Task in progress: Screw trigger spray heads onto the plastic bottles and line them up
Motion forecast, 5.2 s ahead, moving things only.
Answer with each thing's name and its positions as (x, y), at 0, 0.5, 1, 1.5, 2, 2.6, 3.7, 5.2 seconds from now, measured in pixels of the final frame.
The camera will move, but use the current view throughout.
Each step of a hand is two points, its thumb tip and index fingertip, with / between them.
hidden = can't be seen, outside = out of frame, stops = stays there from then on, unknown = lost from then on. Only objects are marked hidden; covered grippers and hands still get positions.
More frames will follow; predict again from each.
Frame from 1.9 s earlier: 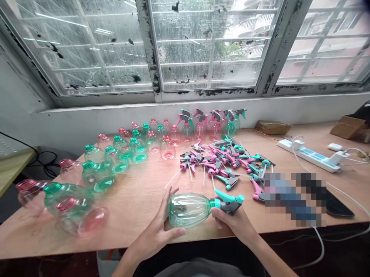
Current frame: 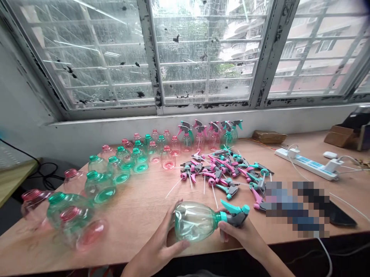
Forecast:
left hand: (185, 240)/(178, 200) (185, 241)/(178, 201) (184, 240)/(176, 201) (185, 243)/(173, 200) (185, 244)/(175, 199) (186, 244)/(177, 200) (185, 247)/(176, 200) (187, 251)/(175, 200)
right hand: (219, 222)/(215, 217) (218, 225)/(216, 223) (218, 226)/(216, 222) (218, 228)/(217, 225) (218, 228)/(216, 221) (219, 227)/(221, 230) (221, 225)/(227, 237) (221, 226)/(224, 232)

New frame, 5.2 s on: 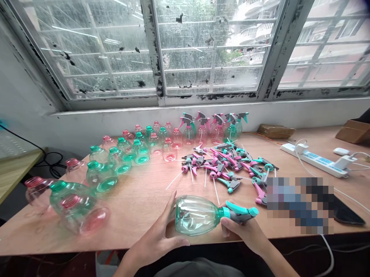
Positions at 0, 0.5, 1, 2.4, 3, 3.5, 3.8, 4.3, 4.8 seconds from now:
left hand: (186, 241)/(175, 192) (188, 244)/(178, 193) (185, 237)/(177, 192) (185, 234)/(177, 193) (185, 232)/(176, 192) (185, 237)/(179, 194) (183, 234)/(179, 195) (185, 236)/(177, 193) (184, 232)/(179, 193)
right hand: (220, 219)/(224, 225) (219, 222)/(220, 218) (218, 223)/(220, 219) (219, 222)/(220, 219) (220, 220)/(220, 218) (221, 219)/(220, 214) (221, 220)/(222, 219) (221, 219)/(226, 230) (222, 216)/(223, 223)

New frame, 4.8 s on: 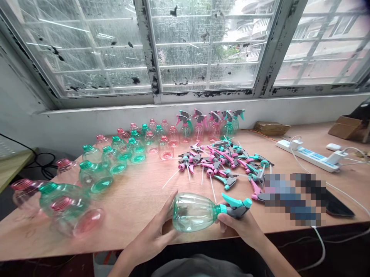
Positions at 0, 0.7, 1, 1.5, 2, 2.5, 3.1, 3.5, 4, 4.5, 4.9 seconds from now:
left hand: (180, 231)/(175, 192) (181, 234)/(176, 192) (178, 228)/(175, 193) (180, 230)/(173, 192) (180, 228)/(171, 191) (181, 229)/(171, 190) (180, 235)/(176, 193) (182, 234)/(178, 194) (180, 231)/(180, 196) (182, 238)/(181, 196) (178, 236)/(176, 192)

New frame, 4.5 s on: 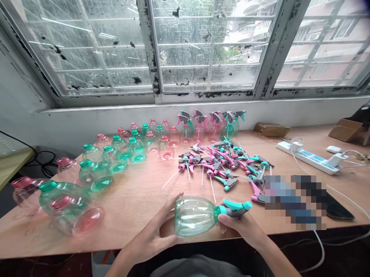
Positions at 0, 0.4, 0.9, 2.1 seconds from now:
teal and grey spray head: (235, 209) (235, 212) (235, 212) (236, 224)
right hand: (217, 216)/(220, 225) (217, 217)/(219, 220) (217, 216)/(221, 221) (215, 226)/(214, 216)

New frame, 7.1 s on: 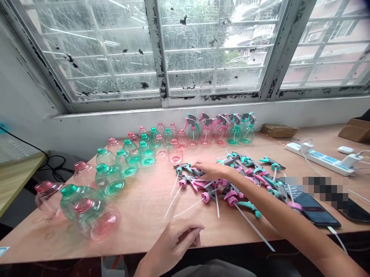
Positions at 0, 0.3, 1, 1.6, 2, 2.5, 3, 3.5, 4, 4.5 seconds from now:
pink plastic bottle: (175, 152) (175, 152) (176, 153) (180, 157) (187, 171) (205, 217) (209, 217) (212, 220) (212, 218) (210, 216)
teal and grey spray head: hidden hidden (234, 159) (234, 148) (270, 156) (275, 193) (254, 213) (251, 217) (250, 217) (246, 215)
left hand: (199, 231)/(205, 234) (186, 212)/(187, 197) (177, 155)/(175, 151) (179, 157)/(178, 153) (192, 192)/(179, 166) (201, 233)/(195, 198) (205, 234)/(197, 199) (213, 250)/(195, 191) (207, 241)/(194, 190) (206, 236)/(192, 190)
right hand: (198, 179)/(190, 168) (223, 154)/(220, 149) (231, 156)/(230, 153) (235, 151)/(228, 144) (263, 158)/(268, 146) (265, 194)/(275, 187) (246, 214)/(243, 195) (240, 223)/(236, 213) (238, 222)/(235, 212) (235, 220)/(233, 212)

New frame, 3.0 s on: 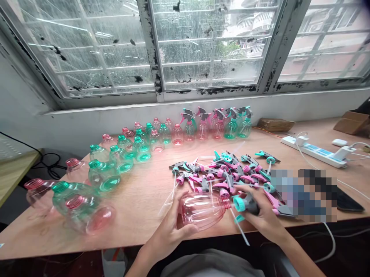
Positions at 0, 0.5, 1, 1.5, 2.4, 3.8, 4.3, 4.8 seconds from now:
teal and grey spray head: (246, 205) (243, 208) (241, 209) stops
left hand: (197, 226)/(190, 192) (205, 241)/(189, 185) (200, 233)/(187, 184) (199, 228)/(186, 184) (194, 226)/(186, 187) (199, 232)/(187, 186) (196, 228)/(187, 187) (197, 228)/(187, 186)
right hand: (238, 206)/(235, 187) (232, 214)/(229, 205) (230, 214)/(227, 204) stops

